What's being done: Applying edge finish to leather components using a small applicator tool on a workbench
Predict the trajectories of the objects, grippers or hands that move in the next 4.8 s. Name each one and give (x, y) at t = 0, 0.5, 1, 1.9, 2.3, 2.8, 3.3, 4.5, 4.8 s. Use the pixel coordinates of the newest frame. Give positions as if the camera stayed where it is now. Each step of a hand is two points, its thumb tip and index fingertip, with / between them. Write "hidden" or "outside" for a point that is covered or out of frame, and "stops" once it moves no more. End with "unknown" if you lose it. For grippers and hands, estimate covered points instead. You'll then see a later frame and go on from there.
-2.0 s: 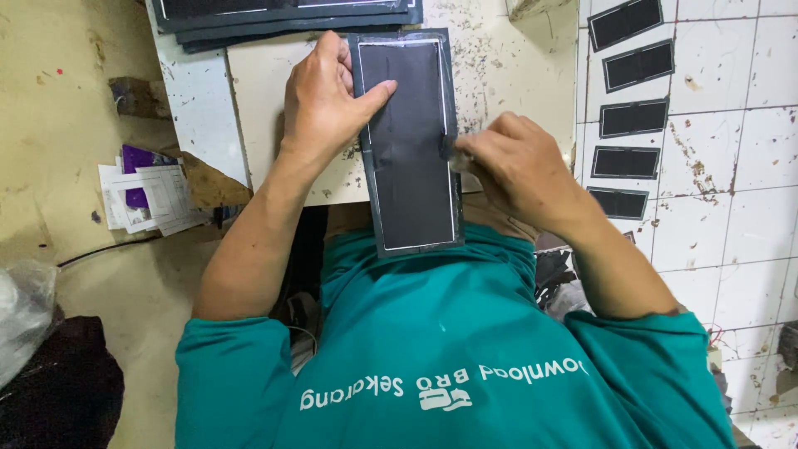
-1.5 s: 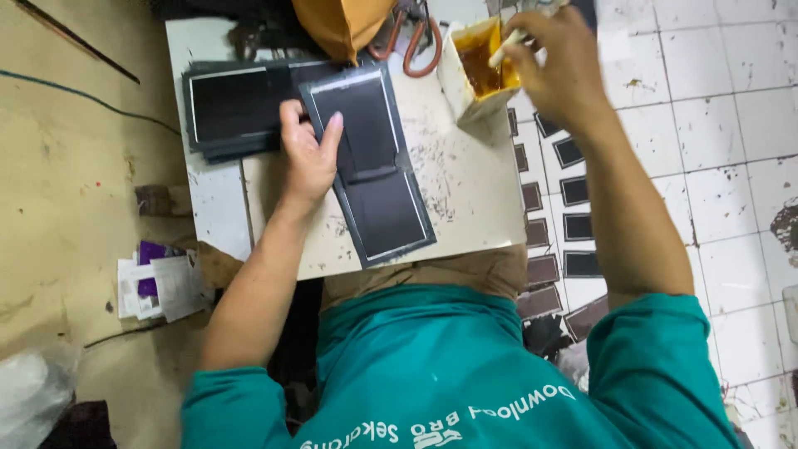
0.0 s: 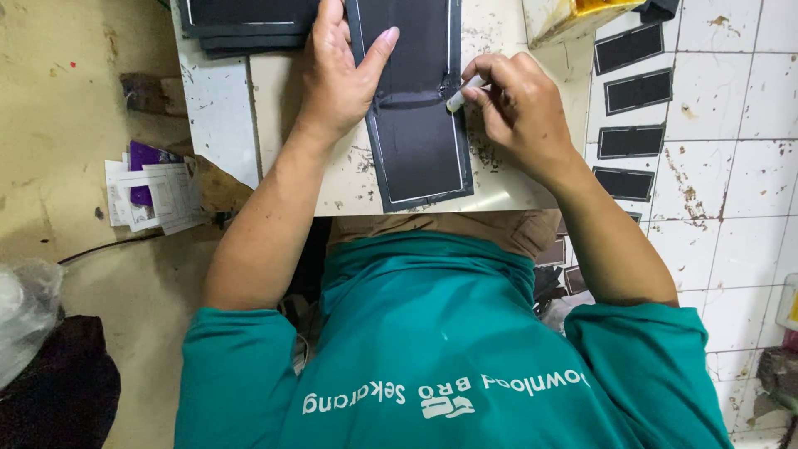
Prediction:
black leather panel with white border: (414, 95) (409, 97) (403, 100) (349, 153) (354, 163) (358, 159) stops
small white applicator stick: (464, 95) (472, 164) (510, 175) outside (498, 110) (459, 84) (468, 139) (456, 128) (473, 139)
right hand: (468, 88)/(468, 78) (479, 160)/(475, 152) (523, 178)/(516, 159) outside (501, 106)/(494, 96) (460, 81)/(459, 66) (469, 133)/(469, 124) (449, 121)/(454, 115) (479, 133)/(470, 122)

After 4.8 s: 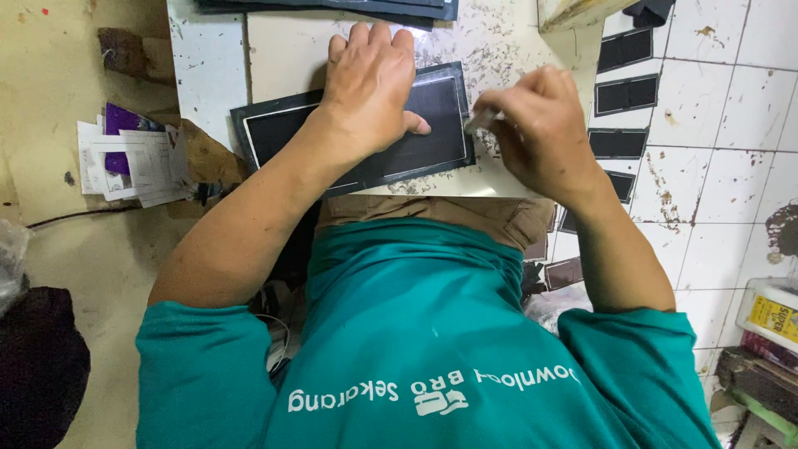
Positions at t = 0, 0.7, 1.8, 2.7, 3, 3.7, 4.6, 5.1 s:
black leather panel with white border: (354, 133) (353, 132) (434, 128) (423, 146) (422, 147) (423, 141) (427, 139) (408, 74)
small white applicator stick: (481, 120) (475, 157) outside (533, 44) (484, 26) (475, 118) (544, 125) outside
left hand: (429, 133)/(397, 57) (428, 132)/(397, 54) (434, 86)/(449, 2) (413, 75)/(373, 48) (419, 80)/(372, 45) (418, 77)/(371, 34) (423, 75)/(392, 22) outside
right hand: (487, 114)/(480, 101) (484, 149)/(483, 145) outside (534, 39)/(528, 25) (486, 23)/(485, 9) (483, 113)/(479, 108) (556, 128)/(548, 115) outside

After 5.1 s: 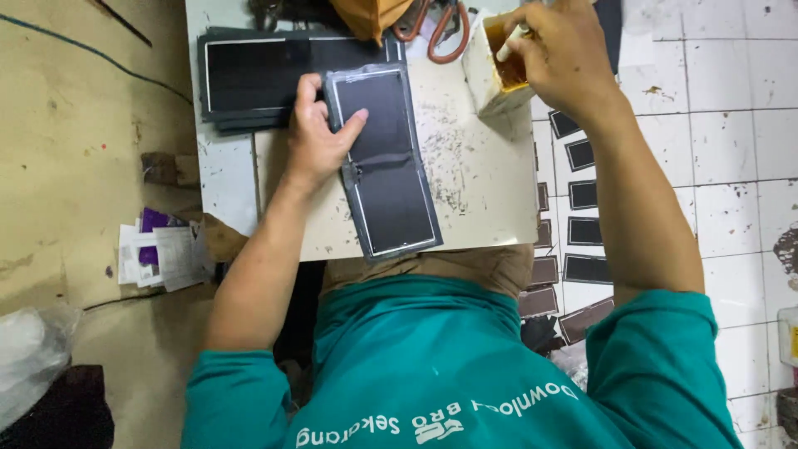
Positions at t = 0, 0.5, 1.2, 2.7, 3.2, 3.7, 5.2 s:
black leather panel with white border: (382, 162) (390, 165) (395, 168) (393, 162) hidden hidden (345, 157)
small white applicator stick: (511, 44) (525, 111) (432, 158) (429, 165) (445, 234) (535, 202) (467, 139)
right hand: (520, 45)/(511, 39) (518, 134)/(504, 119) (430, 152)/(427, 145) (427, 161)/(427, 153) (440, 229)/(440, 223) (534, 211)/(537, 204) (471, 172)/(469, 153)

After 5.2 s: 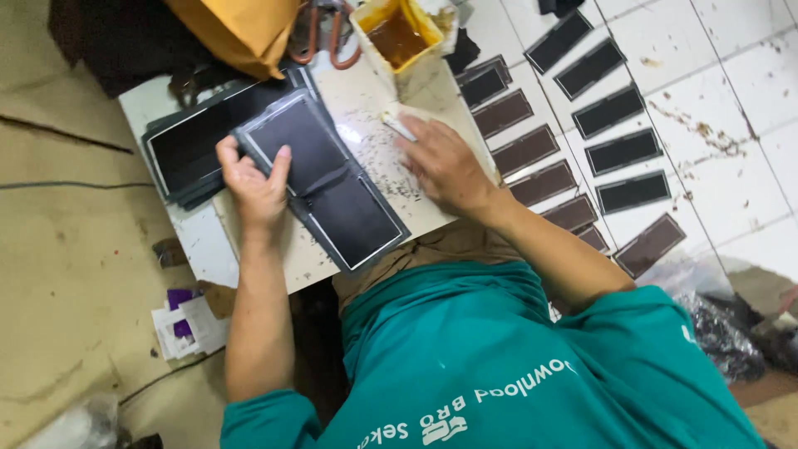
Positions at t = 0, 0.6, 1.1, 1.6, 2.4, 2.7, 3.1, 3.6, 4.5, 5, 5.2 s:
black leather panel with white border: (320, 181) (327, 216) (573, 126) (542, 120) (513, 115) stops
black leather panel with white border: (212, 135) (212, 135) (212, 135) (212, 135) (212, 135) (212, 135) (212, 135) (212, 135) (212, 135) (212, 135) (234, 128)
left hand: (282, 146)/(247, 133) (308, 171)/(276, 160) (385, 177)/(368, 159) (424, 162)/(411, 145) (427, 162)/(411, 144) (422, 160)/(407, 144) (397, 160)/(406, 138) (263, 188)/(325, 149) (359, 224)/(372, 187) (278, 149)/(238, 106) (272, 140)/(229, 86)
right hand: (403, 158)/(394, 141) (393, 264)/(388, 256) (703, 138)/(651, 119) unknown

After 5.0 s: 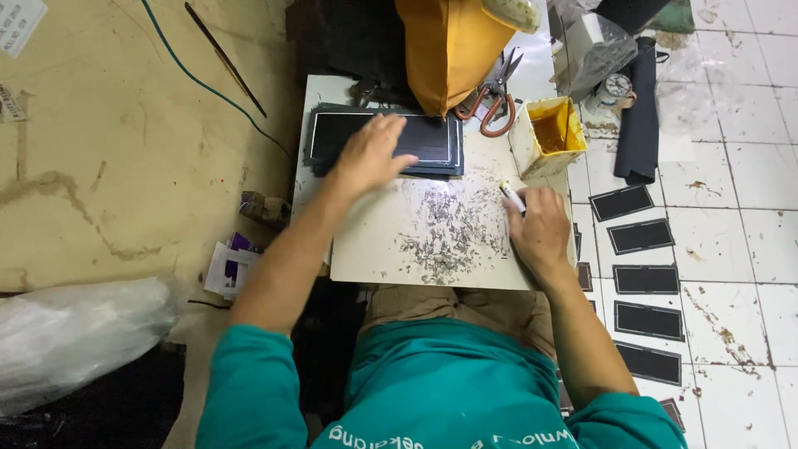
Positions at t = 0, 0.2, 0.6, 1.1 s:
small white applicator stick: (512, 197) (532, 190) (598, 120) (548, 117)
left hand: (412, 168)/(405, 124) (408, 160)/(397, 109) stops
right hand: (503, 204)/(520, 195) (523, 198)/(532, 189) (591, 126)/(595, 116) (547, 118)/(551, 109)

